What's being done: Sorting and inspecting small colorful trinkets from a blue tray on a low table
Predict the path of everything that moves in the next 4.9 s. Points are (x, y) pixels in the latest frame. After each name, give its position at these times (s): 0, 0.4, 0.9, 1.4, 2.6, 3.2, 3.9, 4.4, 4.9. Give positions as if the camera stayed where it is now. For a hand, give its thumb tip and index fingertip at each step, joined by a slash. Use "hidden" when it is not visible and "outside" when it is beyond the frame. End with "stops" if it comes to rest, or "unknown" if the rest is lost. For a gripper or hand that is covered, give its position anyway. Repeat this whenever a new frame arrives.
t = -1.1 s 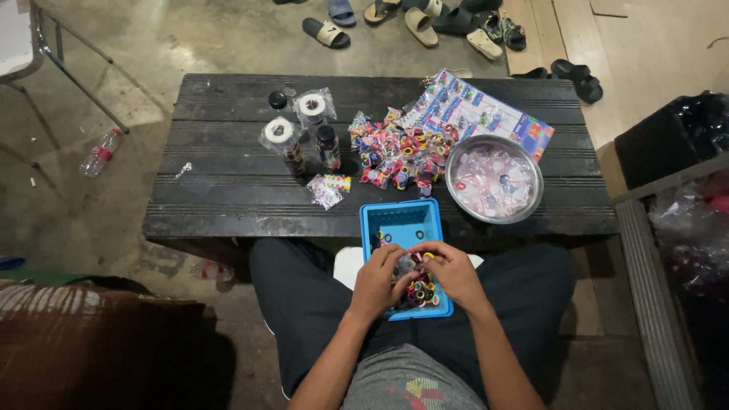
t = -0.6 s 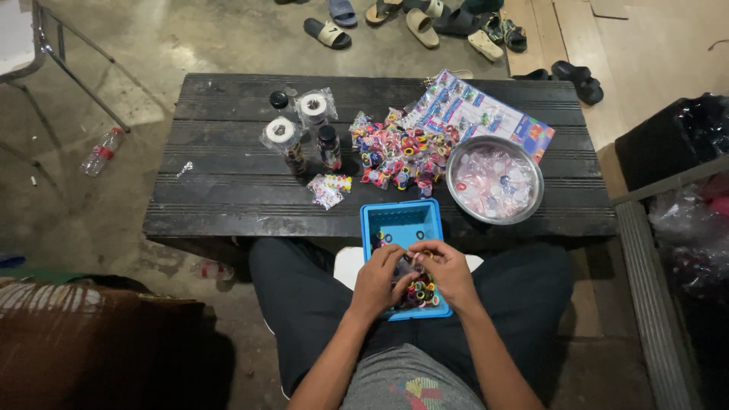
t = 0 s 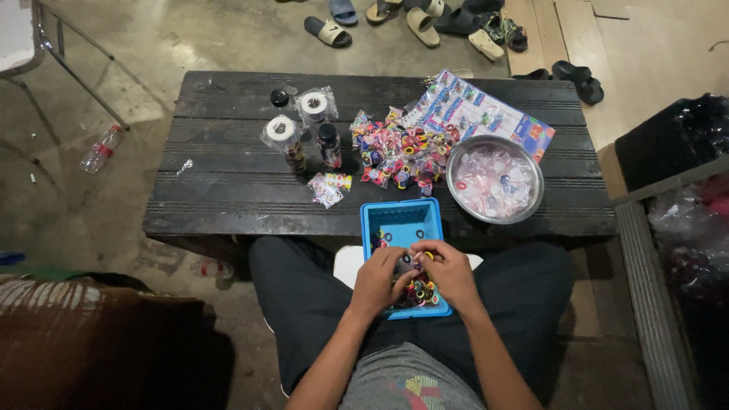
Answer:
right hand: (417, 258)/(412, 246) (420, 261)/(410, 252) (423, 257)/(414, 248) (429, 259)/(411, 246) (421, 267)/(408, 234) (406, 272)/(403, 265) (406, 271)/(403, 266) (408, 267)/(404, 260) (401, 291)/(394, 276)

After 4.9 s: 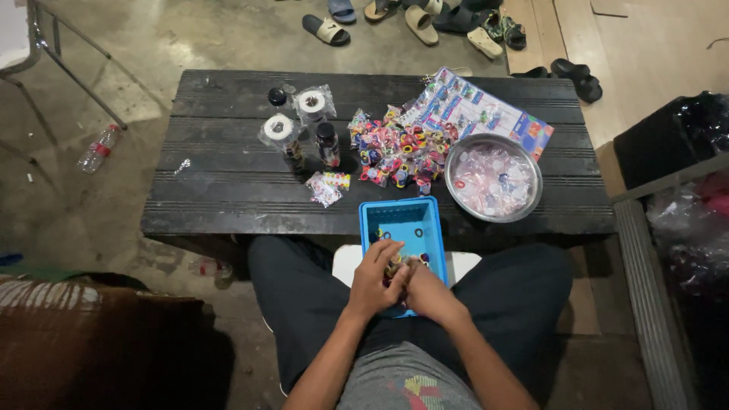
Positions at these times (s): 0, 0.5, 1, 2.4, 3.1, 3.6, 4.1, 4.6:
right hand: (400, 289)/(393, 274) (413, 277)/(411, 269) (418, 274)/(412, 267) (416, 263)/(401, 238) (415, 259)/(412, 251) (404, 265)/(405, 259) (400, 272)/(400, 262) (405, 286)/(404, 278)

